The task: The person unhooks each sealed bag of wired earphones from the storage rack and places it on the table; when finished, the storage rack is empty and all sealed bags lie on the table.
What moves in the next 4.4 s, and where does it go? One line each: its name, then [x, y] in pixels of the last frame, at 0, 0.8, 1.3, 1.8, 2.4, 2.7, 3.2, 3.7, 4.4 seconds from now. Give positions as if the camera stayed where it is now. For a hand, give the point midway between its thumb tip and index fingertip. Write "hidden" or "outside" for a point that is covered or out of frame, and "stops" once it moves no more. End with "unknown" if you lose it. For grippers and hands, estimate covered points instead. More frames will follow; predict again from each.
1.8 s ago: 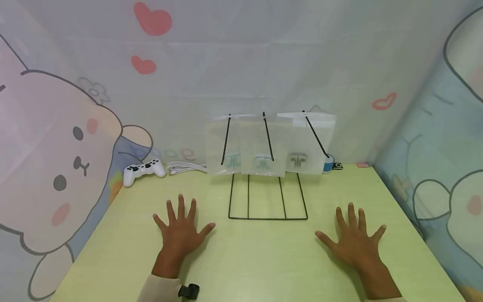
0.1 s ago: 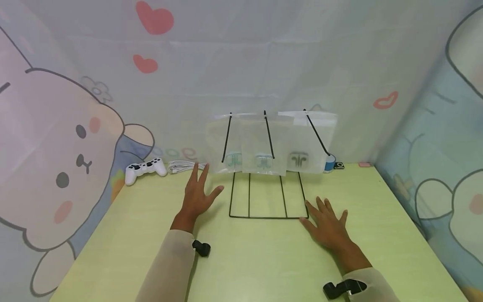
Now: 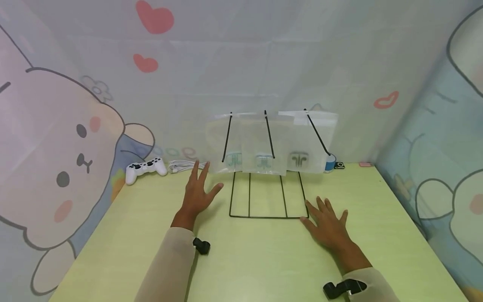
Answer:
sealed bag of teal earphones: [229, 145] [229, 145] [229, 145] [227, 146] [217, 148] [215, 149] [211, 152] [210, 156] [211, 163]
left hand: [215, 172] [217, 153] [222, 152] [220, 151] [213, 148] [211, 148] [208, 149] [206, 152] [205, 159]

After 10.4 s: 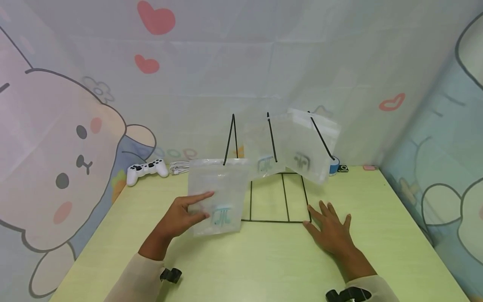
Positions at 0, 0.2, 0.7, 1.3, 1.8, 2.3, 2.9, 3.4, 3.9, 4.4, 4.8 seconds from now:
sealed bag of teal earphones: [218, 196] [217, 196] [211, 194] [204, 190] [204, 195] [205, 202] stops
left hand: [212, 201] [212, 200] [208, 193] [203, 188] [204, 192] [203, 196] [202, 198] [203, 192] [218, 184] [235, 176] [242, 172]

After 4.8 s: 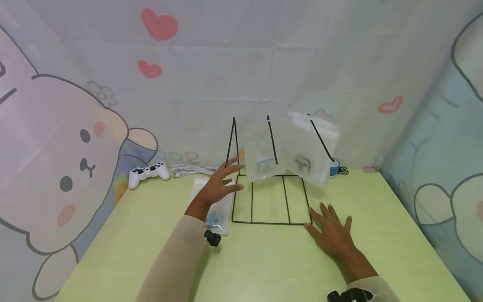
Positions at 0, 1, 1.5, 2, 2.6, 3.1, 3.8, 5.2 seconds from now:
sealed bag of light blue earphones: [266, 150] [266, 150] [266, 150] [261, 153] [257, 158] [255, 164] [254, 170] [252, 182]
left hand: [243, 174] [259, 164] [261, 164] [256, 164] [249, 166] [246, 170] [244, 175] [238, 186]

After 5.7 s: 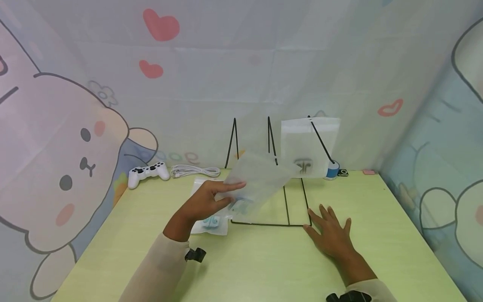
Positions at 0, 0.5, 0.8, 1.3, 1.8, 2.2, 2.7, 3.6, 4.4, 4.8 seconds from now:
sealed bag of light blue earphones: [253, 186] [254, 188] [255, 188] [246, 193] [243, 196] [235, 195] [222, 194] [188, 196] [168, 199] [164, 202]
left hand: [238, 191] [238, 193] [239, 193] [235, 195] [233, 196] [226, 193] [214, 191] [185, 192] [165, 196] [162, 198]

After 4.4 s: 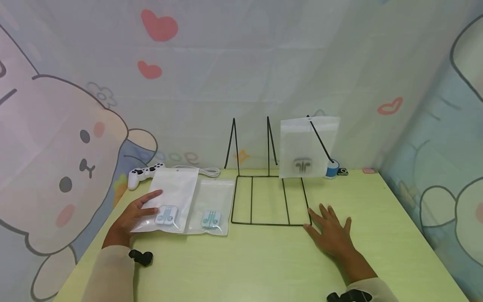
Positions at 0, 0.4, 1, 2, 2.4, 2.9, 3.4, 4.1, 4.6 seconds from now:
left hand: [165, 197] [162, 199] [162, 199] [160, 201] [164, 196] [192, 190] [215, 194] [239, 201] [249, 203]

